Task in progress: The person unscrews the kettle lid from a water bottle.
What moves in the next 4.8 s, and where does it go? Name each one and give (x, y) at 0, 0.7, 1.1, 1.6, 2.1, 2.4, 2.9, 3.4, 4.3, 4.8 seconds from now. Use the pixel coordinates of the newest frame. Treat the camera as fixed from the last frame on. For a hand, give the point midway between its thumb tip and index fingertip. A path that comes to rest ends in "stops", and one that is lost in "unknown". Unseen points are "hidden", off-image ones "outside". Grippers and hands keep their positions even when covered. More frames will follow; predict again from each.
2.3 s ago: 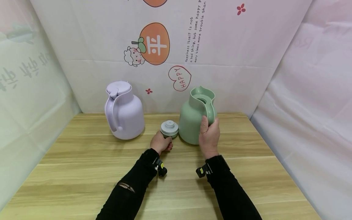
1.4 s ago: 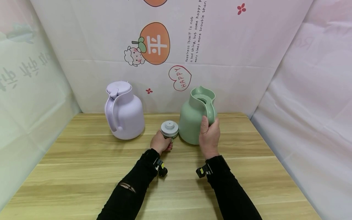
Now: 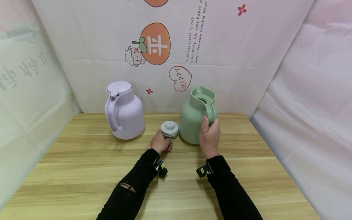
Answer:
left hand: (174, 139) (163, 132) (159, 134) (158, 142) (158, 143) (157, 143) (156, 143) (138, 127) (91, 106) (94, 107)
right hand: (211, 115) (210, 118) (205, 128) (173, 143) (172, 145) (172, 146) (171, 145) (162, 132) (150, 112) (146, 109)

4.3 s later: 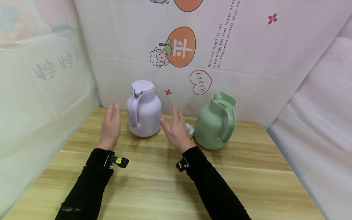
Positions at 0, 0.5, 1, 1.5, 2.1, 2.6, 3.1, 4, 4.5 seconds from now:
purple kettle: (144, 112) (144, 112) (144, 112) (144, 112) (144, 113) (145, 114) (147, 116) (150, 122) (152, 125)
purple kettle lid: (142, 87) (142, 87) (142, 87) (142, 87) (142, 87) (144, 88) (145, 90) (149, 95) (152, 97)
left hand: (117, 102) (119, 103) (125, 103) (129, 101) (130, 100) (131, 102) (133, 105) (134, 108) (139, 110)
right hand: (171, 112) (167, 109) (165, 107) (160, 107) (158, 105) (160, 106) (162, 108) (169, 113) (172, 115)

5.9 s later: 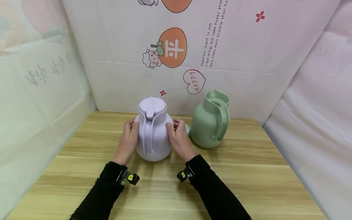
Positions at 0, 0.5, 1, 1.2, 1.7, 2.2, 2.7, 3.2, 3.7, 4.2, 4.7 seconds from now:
purple kettle: (153, 134) (156, 137) (160, 140) (162, 141) (166, 144) (170, 147) (173, 149) (176, 151) (177, 152) stops
purple kettle lid: (152, 106) (156, 109) (159, 111) (161, 113) (166, 116) (171, 119) (174, 120) (178, 122) (180, 123) stops
left hand: (140, 119) (142, 122) (146, 125) (147, 124) (153, 128) (157, 131) (160, 132) (163, 134) (166, 135) stops
right hand: (175, 120) (179, 120) (179, 124) (179, 125) (187, 129) (191, 132) unknown

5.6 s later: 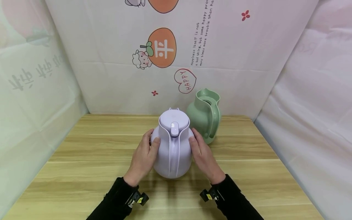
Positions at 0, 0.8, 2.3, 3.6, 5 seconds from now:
left hand: (159, 133) (159, 133) (160, 134) (185, 115) (184, 123)
right hand: (195, 132) (184, 148) (173, 152) stops

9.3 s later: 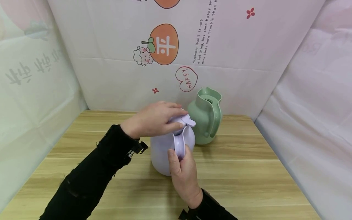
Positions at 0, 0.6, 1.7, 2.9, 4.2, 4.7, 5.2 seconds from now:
left hand: (188, 120) (189, 120) (188, 116) (185, 120) (187, 119) (186, 116) (180, 120)

